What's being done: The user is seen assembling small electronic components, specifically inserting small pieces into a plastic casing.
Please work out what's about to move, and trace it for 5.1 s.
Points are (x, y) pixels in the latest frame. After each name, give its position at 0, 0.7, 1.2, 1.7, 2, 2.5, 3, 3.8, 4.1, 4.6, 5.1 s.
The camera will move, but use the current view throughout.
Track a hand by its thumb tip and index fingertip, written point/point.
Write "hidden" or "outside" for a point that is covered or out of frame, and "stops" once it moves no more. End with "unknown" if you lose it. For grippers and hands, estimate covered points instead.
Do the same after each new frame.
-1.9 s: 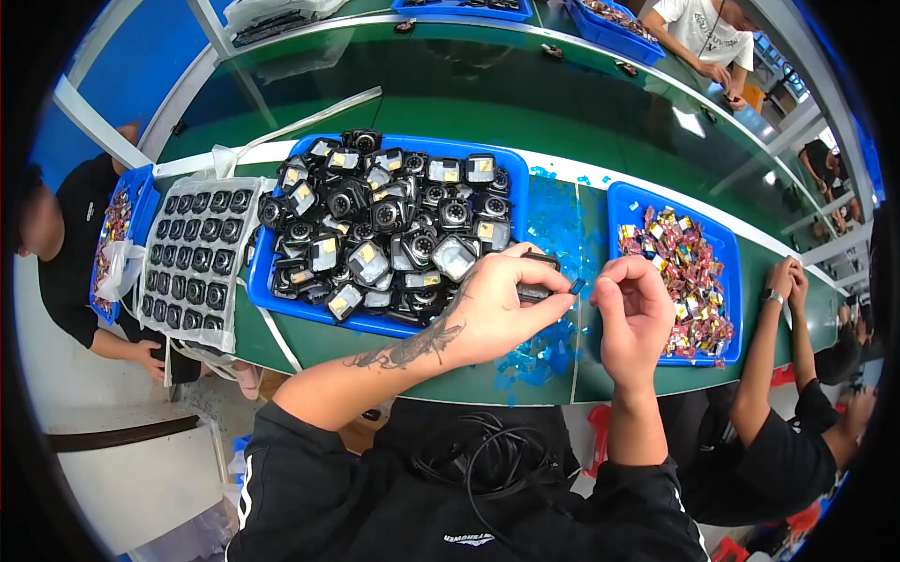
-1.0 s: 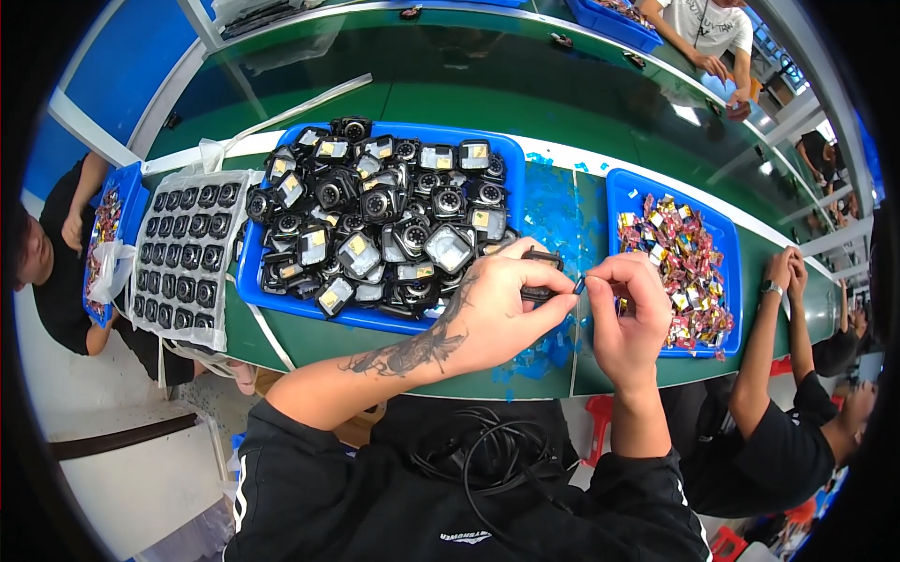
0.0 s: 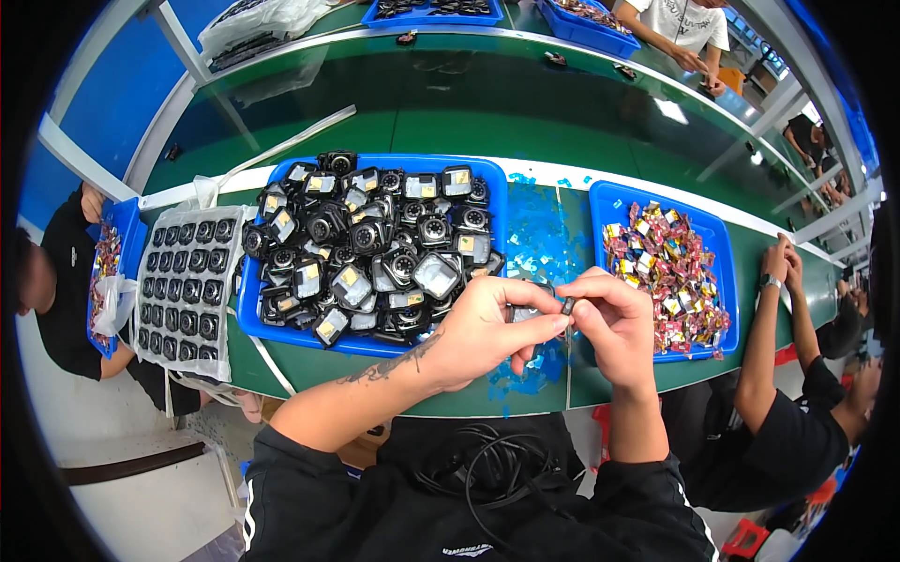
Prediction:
black plastic watch casing: (529, 309) (560, 281) (579, 277) (592, 284) (598, 283) (609, 299) (590, 272) (579, 311) (580, 303) (571, 306) (559, 297)
red circuit board with battery: (567, 308) (554, 318) (567, 322) (576, 329) (583, 329) (580, 336) (565, 314) (586, 334) (580, 319) (574, 319) (560, 322)
left hand: (562, 317)/(564, 324) (544, 303)/(554, 252) (545, 309)/(556, 260) (543, 317)/(556, 270) (545, 317)/(558, 268) (542, 326)/(562, 283) (526, 284)/(530, 230) (545, 335)/(549, 329) (550, 328)/(566, 300) (555, 325)/(568, 288) (549, 315)/(553, 271)
right hand: (570, 308)/(562, 292) (563, 295)/(567, 288) (566, 299)/(568, 292) (568, 304)/(573, 300) (570, 309)/(574, 303) (568, 311)/(611, 310) (560, 332)/(567, 315) (581, 338)/(591, 323) (572, 319)/(594, 303) (574, 316)/(600, 287) (566, 306)/(586, 276)

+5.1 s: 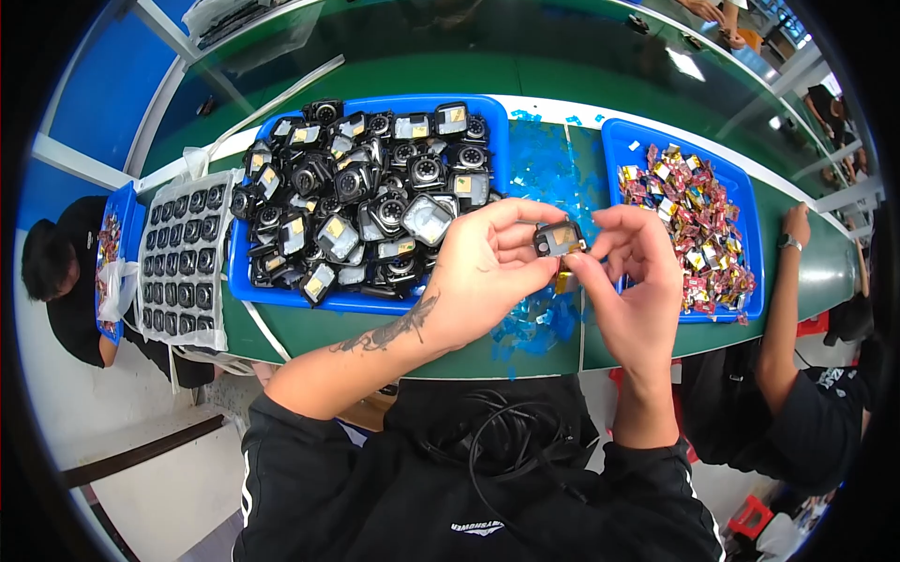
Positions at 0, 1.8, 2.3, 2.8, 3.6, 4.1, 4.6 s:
black plastic watch casing: (558, 239) (602, 59) stops
red circuit board with battery: (565, 273) (608, 63) stops
black plastic watch casing: hidden (499, 207) (514, 199) (522, 197) (536, 225) (542, 236) (547, 216)
red circuit board with battery: hidden hidden hidden (665, 226) (565, 252) (567, 273) (552, 245)
left hand: (556, 265)/(561, 216) (503, 201)/(496, 178) (527, 215)/(538, 177) (544, 238)/(557, 229) (556, 267)/(552, 265) (556, 274)/(561, 275) (542, 230)/(543, 175)
right hand: (577, 256)/(598, 221) (645, 211)/(645, 194) (686, 175)/(681, 166) (670, 226)/(673, 219) (575, 257)/(585, 250) (572, 264)/(567, 235) (563, 251)/(565, 234)

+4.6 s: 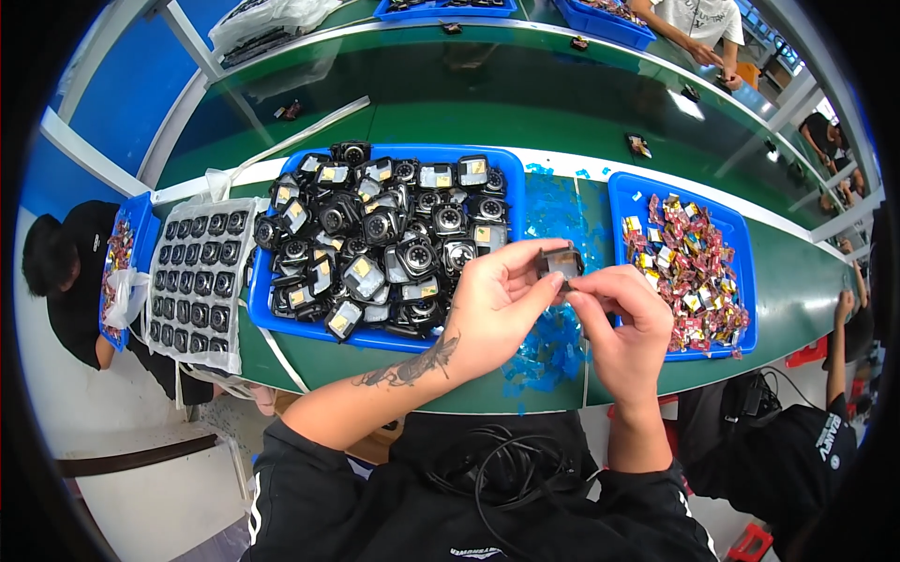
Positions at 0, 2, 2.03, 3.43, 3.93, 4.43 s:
black plastic watch casing: (560, 264) (583, 279) (584, 279) (568, 287) (564, 135) (630, 139)
red circuit board with battery: (564, 291) (585, 325) (585, 324) (548, 294) (553, 129) (625, 132)
left hand: (555, 277)/(557, 226) (549, 313)/(591, 291) (551, 313)/(592, 290) (561, 310)/(560, 245) (470, 276)/(461, 246) (526, 285)/(545, 250)
right hand: (573, 296)/(576, 281) (599, 307)/(598, 289) (599, 307)/(596, 290) (571, 303)/(588, 263) (562, 137)/(581, 123) (555, 253)/(538, 242)

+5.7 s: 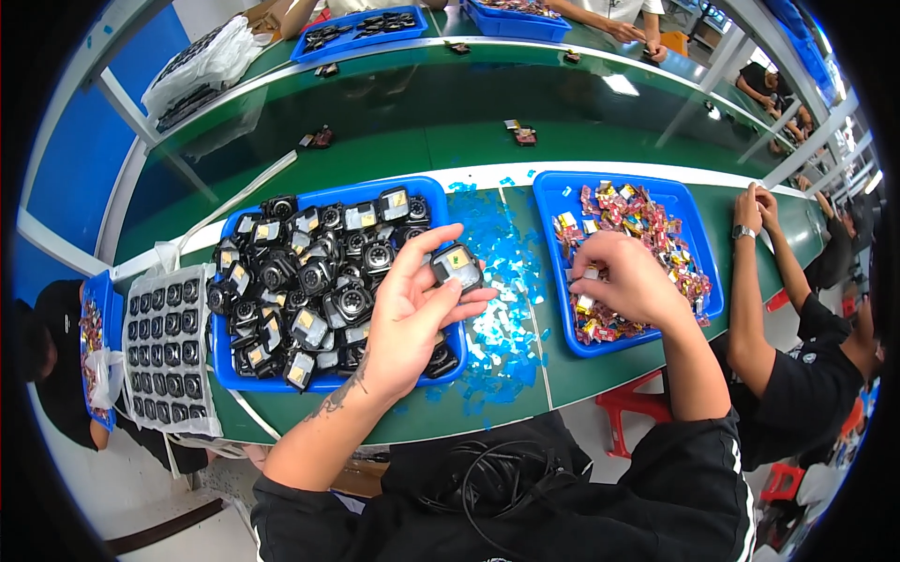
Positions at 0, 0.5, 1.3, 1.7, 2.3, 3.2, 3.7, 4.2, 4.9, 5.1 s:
black plastic watch casing: (457, 268) (469, 272) (482, 282) (480, 283) (498, 277) (509, 280) (511, 281) (509, 284) (494, 316) (500, 326)
red circuit board with battery: hidden (634, 230) (517, 311) (516, 326) (500, 302) (505, 333) (507, 332) (505, 331) (519, 337) (520, 339)
left hand: (458, 278)/(458, 235) (488, 307)/(500, 289) (512, 318)/(510, 313) (511, 314)/(513, 310) (492, 305)/(492, 245) (496, 308)/(503, 263) (497, 311)/(504, 263) (486, 298)/(497, 253) (487, 336)/(499, 320) (494, 341)/(503, 328)
right hand: (580, 284)/(585, 273) (640, 238)/(646, 235) (525, 303)/(534, 292) (529, 307)/(520, 284) (506, 298)/(509, 284) (513, 303)/(514, 294) (513, 303)/(515, 295) (520, 300)/(551, 282) (529, 355)/(542, 327) (523, 338)/(527, 319)

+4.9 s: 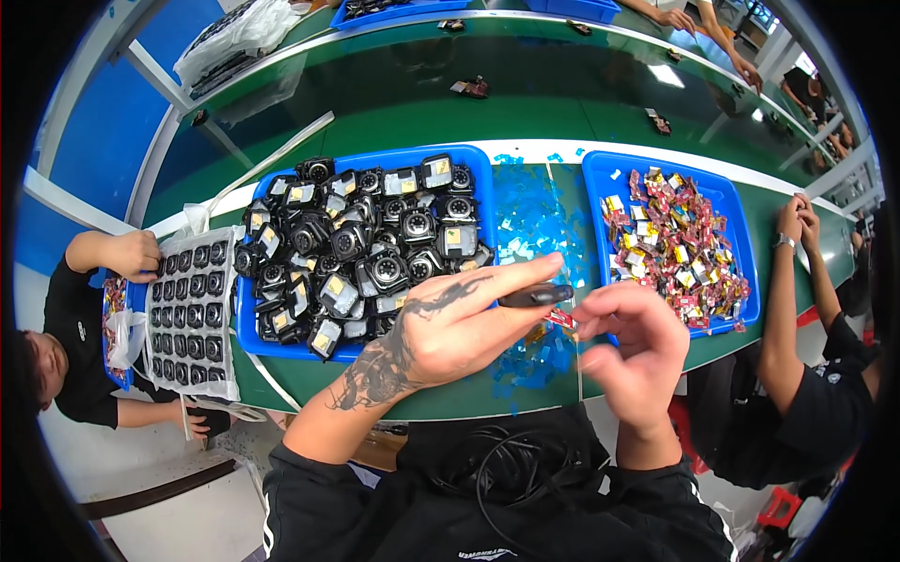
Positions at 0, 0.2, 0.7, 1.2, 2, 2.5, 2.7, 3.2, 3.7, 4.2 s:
black plastic watch casing: (536, 295) (547, 304) (543, 296) (556, 299) (545, 292) (537, 292) (536, 297) (540, 293) (501, 127) (527, 101)
red circuit board with battery: (560, 319) (568, 319) (558, 309) (569, 333) (550, 315) (544, 314) (541, 317) (542, 318) (496, 138) (515, 103)
left hand: (526, 315)/(541, 299) (533, 322)/(544, 308) (536, 321)/(547, 306) (547, 332)/(550, 321) (547, 320)/(570, 266) (545, 311)/(565, 254) (542, 301)/(565, 254) (550, 313)/(565, 259) (427, 274)/(429, 225) (400, 275)/(402, 245)
right hand: (568, 339)/(585, 311) (563, 321)/(569, 301) (562, 319)/(567, 306) (581, 315)/(586, 318) (573, 309)/(602, 276) (578, 317)/(602, 274) (577, 316)/(599, 272) (568, 307)/(591, 259) (540, 140)/(546, 110) (545, 103)/(562, 97)

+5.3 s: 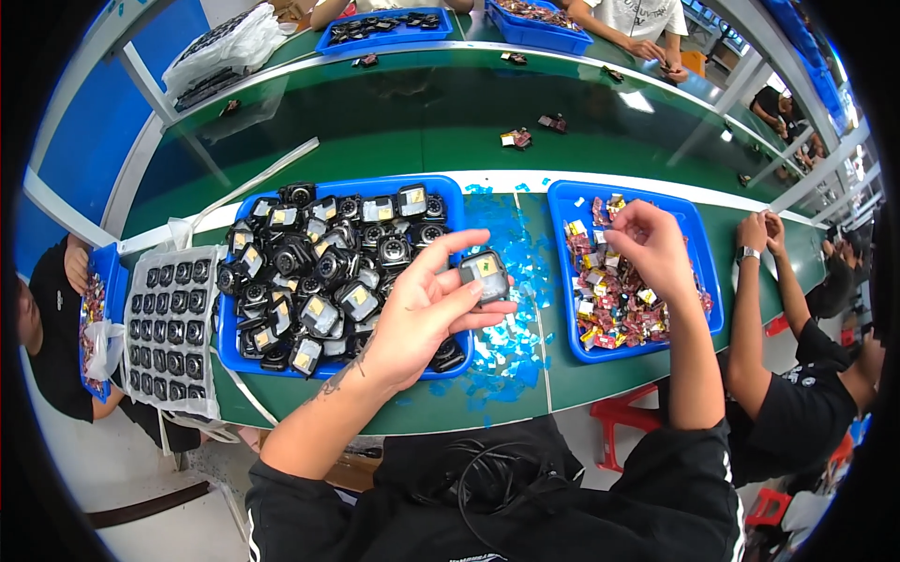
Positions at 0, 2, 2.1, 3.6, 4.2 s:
black plastic watch casing: (484, 277) (503, 279) (506, 284) (506, 287) (512, 297)
red circuit board with battery: (605, 236) (516, 312) (512, 307) (530, 320) (535, 323)
left hand: (484, 284)/(494, 249) (496, 303)/(508, 251) (497, 301)/(504, 239) (502, 319)/(527, 297) (516, 333)/(529, 311)
right hand: (610, 239)/(619, 234) (543, 311)/(546, 296) (528, 312)/(529, 297) (540, 319)/(542, 304) (534, 325)/(549, 299)

